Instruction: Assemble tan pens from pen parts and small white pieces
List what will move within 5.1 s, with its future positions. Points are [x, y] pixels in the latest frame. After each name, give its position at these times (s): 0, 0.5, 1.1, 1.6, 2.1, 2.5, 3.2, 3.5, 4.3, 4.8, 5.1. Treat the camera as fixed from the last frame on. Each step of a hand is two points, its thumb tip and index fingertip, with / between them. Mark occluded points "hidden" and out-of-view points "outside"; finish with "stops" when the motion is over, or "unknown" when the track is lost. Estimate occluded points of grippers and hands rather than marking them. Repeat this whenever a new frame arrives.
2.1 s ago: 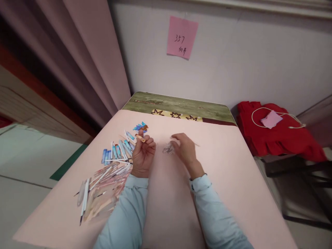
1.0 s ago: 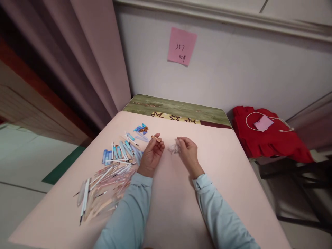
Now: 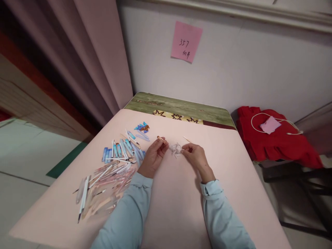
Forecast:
tan pen lower barrel with refill: [188, 140] [188, 140] [188, 140] [188, 140] [188, 140] [199, 126] [189, 137] [183, 136] stops
left hand: [162, 141]/[162, 139] [158, 141]/[158, 133] [158, 141]/[160, 134] [157, 141]/[160, 135] [157, 140]/[160, 135] [156, 140]/[160, 135] [157, 139]/[159, 135] [159, 140]/[161, 136] [163, 141]/[165, 136] [167, 142]/[166, 135] [168, 143]/[169, 137]
right hand: [182, 151]/[182, 150] [184, 150]/[184, 149] [183, 152]/[181, 149] [183, 151]/[182, 150] [187, 142]/[184, 139] [200, 130]/[201, 126] [196, 139]/[195, 138] [186, 141]/[186, 142] [176, 140]/[177, 143] [173, 143]/[174, 147] [171, 143]/[175, 149]

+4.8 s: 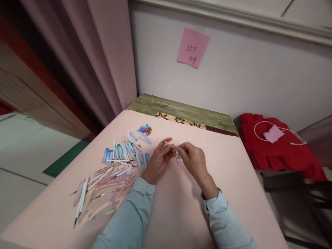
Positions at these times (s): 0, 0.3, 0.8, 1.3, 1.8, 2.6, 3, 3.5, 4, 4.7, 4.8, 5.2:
tan pen lower barrel with refill: [189, 142] [189, 142] [189, 142] [189, 142] [189, 142] [189, 142] [189, 142] [189, 142] [189, 142] [189, 142] [189, 142] [199, 143]
small white pen piece: hidden hidden hidden hidden hidden [181, 147] [181, 144] [176, 146] [174, 148] hidden hidden hidden
left hand: [171, 146]/[171, 139] [173, 148]/[173, 141] [162, 142]/[165, 137] [162, 142]/[165, 138] [163, 143]/[166, 138] [167, 144]/[168, 140] [169, 145]/[171, 142] [169, 146]/[169, 143] [172, 146]/[170, 146] [167, 144]/[168, 141] stops
right hand: [177, 147]/[178, 152] [176, 148]/[179, 154] [197, 142]/[197, 145] [187, 149]/[184, 149] [189, 148]/[187, 148] [182, 148]/[183, 147] [183, 145]/[183, 142] [179, 146]/[181, 145] [176, 148]/[174, 149] [200, 146]/[202, 147] [197, 149]/[200, 147] [194, 145]/[196, 148]

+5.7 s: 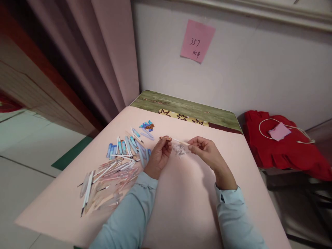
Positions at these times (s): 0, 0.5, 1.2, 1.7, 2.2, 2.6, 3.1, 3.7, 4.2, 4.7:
tan pen lower barrel with refill: [185, 144] [185, 145] [183, 144] [177, 144] [176, 144] [178, 145] [174, 144] [175, 143] [175, 145] [174, 146]
right hand: [189, 147]/[189, 146] [188, 146]/[187, 146] [180, 145]/[182, 146] [177, 145]/[180, 145] [180, 144]/[180, 151] [178, 147]/[181, 145] [179, 143]/[180, 154] [177, 147]/[180, 150] [176, 147]/[180, 148] [173, 149]/[177, 151]

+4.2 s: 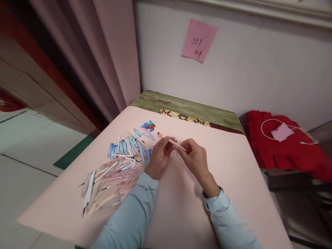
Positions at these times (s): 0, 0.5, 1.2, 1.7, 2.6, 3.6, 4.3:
tan pen upper barrel with brown end: [162, 136] [166, 136] [170, 137] [170, 143] [169, 138] stops
tan pen lower barrel with refill: [178, 145] [176, 147] [177, 148] [176, 150] [178, 147] [179, 157] [177, 148]
left hand: [169, 138]/[170, 138] [171, 140]/[173, 141] [174, 141]/[176, 143] [170, 138]/[171, 139] [178, 143]/[178, 144] [176, 144]/[182, 147] [175, 142]/[176, 143]
right hand: [177, 147]/[182, 149] [175, 149]/[178, 151] [175, 150]/[177, 154] [175, 151]/[176, 157] [177, 147]/[181, 150] [177, 149]/[175, 157] [175, 149]/[177, 154]

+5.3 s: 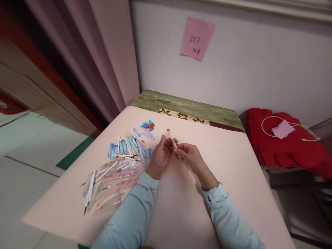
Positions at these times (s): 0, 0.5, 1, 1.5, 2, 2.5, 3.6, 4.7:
tan pen upper barrel with brown end: [170, 135] [170, 136] [168, 135] [170, 135] [188, 129] [187, 128] [201, 138] [201, 144]
tan pen lower barrel with refill: [176, 149] [176, 153] [175, 152] [175, 152] [183, 145] [184, 145] [197, 152] [196, 160]
left hand: [167, 136]/[174, 141] [173, 141]/[177, 143] [172, 140]/[175, 143] [173, 140]/[176, 143] [178, 142]/[178, 145] [184, 148]/[183, 145] [189, 154]/[188, 156] [138, 161]/[135, 161]
right hand: [173, 150]/[175, 152] [174, 149]/[175, 156] [175, 147]/[176, 156] [173, 150]/[175, 156] [184, 139]/[182, 140] [184, 141]/[184, 141] [197, 144]/[195, 147] [199, 153]/[195, 154]

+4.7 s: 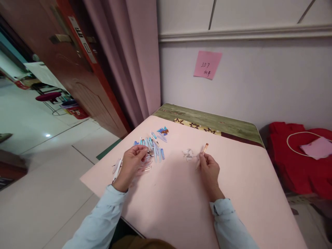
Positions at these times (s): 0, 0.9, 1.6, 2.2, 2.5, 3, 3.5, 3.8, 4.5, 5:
tan pen upper barrel with brown end: [205, 148] [208, 149] [206, 148] [206, 148] [201, 147] [200, 148] [200, 147] [200, 144] [198, 142] [195, 144]
left hand: [151, 150]/[149, 151] [172, 179]/[171, 182] [170, 180]/[170, 183] [169, 179]/[169, 183] [169, 178]/[169, 183] [168, 181]/[169, 184] [168, 179]/[169, 183] [171, 168]/[170, 172] [169, 129]/[165, 129] [186, 135]/[185, 137]
right hand: [201, 155]/[200, 157] [205, 155]/[200, 154] [205, 156]/[207, 151] [201, 156]/[206, 152] [198, 156]/[202, 152] [196, 155]/[201, 151] [196, 155]/[200, 152] [196, 150]/[199, 149] [199, 149]/[198, 148] [199, 152]/[196, 150]

